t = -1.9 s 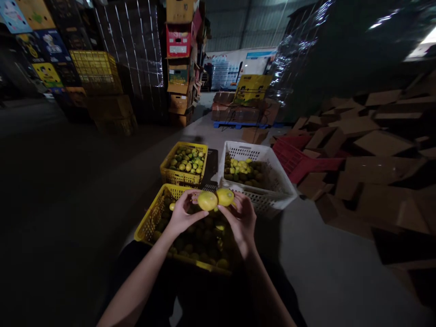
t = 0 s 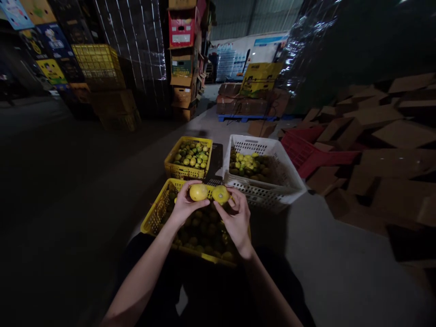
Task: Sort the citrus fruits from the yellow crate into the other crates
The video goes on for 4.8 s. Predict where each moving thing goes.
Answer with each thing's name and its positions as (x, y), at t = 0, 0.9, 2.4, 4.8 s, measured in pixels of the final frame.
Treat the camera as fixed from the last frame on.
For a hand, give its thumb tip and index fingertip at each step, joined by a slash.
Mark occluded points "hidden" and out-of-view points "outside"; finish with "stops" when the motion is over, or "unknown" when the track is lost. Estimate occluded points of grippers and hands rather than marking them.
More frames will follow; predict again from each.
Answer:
yellow lemon: (198, 193) (203, 191) (190, 197) hidden
yellow lemon: (221, 194) (229, 198) (218, 204) hidden
left hand: (210, 202)/(202, 184) (194, 186)/(203, 184) (187, 190)/(192, 181) (216, 192)/(217, 196)
right hand: (216, 202)/(227, 190) (236, 188)/(228, 191) (224, 195)/(217, 193) (205, 246)/(204, 241)

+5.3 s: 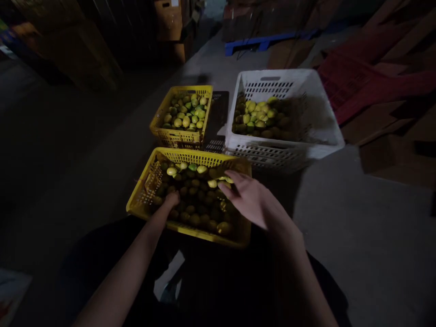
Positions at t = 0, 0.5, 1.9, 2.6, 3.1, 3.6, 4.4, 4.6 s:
yellow lemon: hidden hidden (264, 186) (267, 195) (208, 205) (190, 194) (196, 194) (195, 195)
green citrus fruit: hidden hidden hidden (177, 184) (144, 187) (147, 187) (167, 194) (164, 193)
left hand: (184, 198)/(181, 194) (190, 192)/(188, 188) unknown
right hand: (223, 184)/(223, 174) (221, 185)/(221, 179) (270, 174)/(261, 175) (277, 176)/(262, 177) (213, 193)/(207, 191) (182, 208)/(192, 176) (189, 204)/(197, 183) (186, 205)/(199, 182)

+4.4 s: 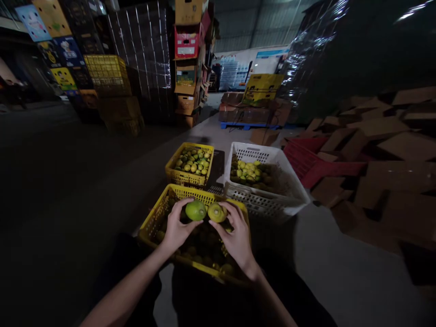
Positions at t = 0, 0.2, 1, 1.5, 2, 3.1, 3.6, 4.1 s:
yellow lemon: (217, 213) (217, 212) (215, 217) (217, 227) (215, 217) (223, 222) (222, 220) (221, 219)
green citrus fruit: (196, 211) (195, 209) (184, 210) (191, 219) (191, 211) (191, 216) (190, 211) (198, 212)
left hand: (201, 219)/(193, 201) (200, 216)/(191, 201) (179, 200)/(189, 204) (189, 202)/(198, 210) (184, 202)/(195, 203) (188, 205)/(198, 209) (183, 205)/(195, 205) (208, 224)/(197, 203)
right hand: (212, 219)/(218, 204) (212, 218)/(218, 205) (221, 209)/(218, 208) (219, 210)/(214, 214) (222, 211)/(217, 209) (222, 212)/(220, 212) unknown

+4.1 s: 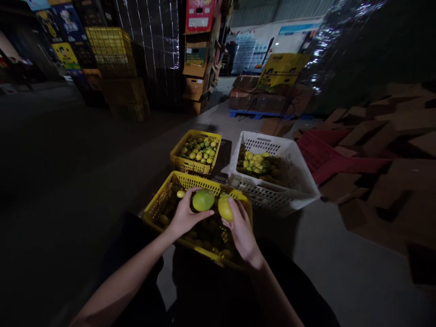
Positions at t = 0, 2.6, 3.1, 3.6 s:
right hand: (226, 200)/(224, 198) (216, 220)/(210, 218) (255, 214)/(246, 209) (238, 205)/(239, 202)

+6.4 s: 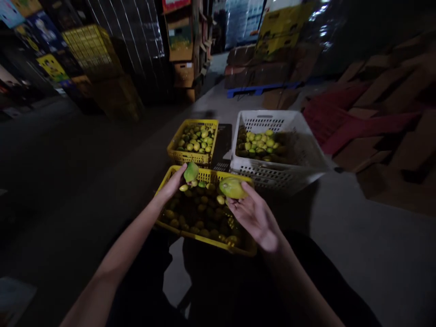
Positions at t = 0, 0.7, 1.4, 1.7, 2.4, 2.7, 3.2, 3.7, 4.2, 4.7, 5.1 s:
large yellow-green lemon: (233, 188) (212, 182) (211, 181) (210, 180) (208, 187) (211, 181) (209, 176) (211, 180) stops
mottled green citrus fruit: (191, 173) (184, 176) (186, 181) (188, 181) (192, 185) (193, 179) (192, 175) (193, 179) (191, 175) (190, 178) (192, 175)
left hand: (186, 165)/(196, 174) (189, 182)/(184, 169) (189, 182)/(189, 168) (189, 180)/(189, 166) (187, 172)/(199, 188) (192, 174)/(191, 173) (185, 171)/(190, 173) (192, 178)/(195, 176) (184, 172)/(188, 173) (192, 178)/(193, 175) (187, 173)/(190, 172)
right hand: (239, 182)/(236, 182) (204, 185)/(213, 174) (201, 186)/(214, 172) (199, 186)/(213, 172) (207, 177)/(204, 185) (210, 177)/(212, 177) (215, 177)/(213, 172) (211, 179)/(210, 174) (217, 178)/(213, 175) (209, 182)/(207, 178) (212, 181)/(210, 173)

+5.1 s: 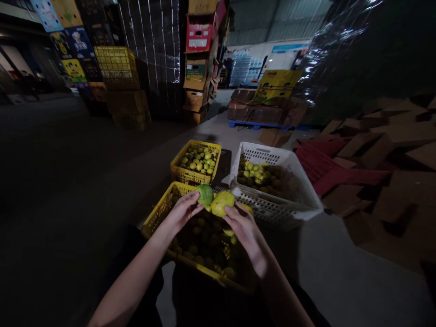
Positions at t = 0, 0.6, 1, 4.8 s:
left hand: (200, 193)/(201, 192) (214, 213)/(207, 194) (214, 211)/(209, 190) (203, 232)/(200, 232)
right hand: (226, 205)/(223, 197) (215, 213)/(221, 197) (219, 212)/(229, 195) (273, 218)/(277, 212)

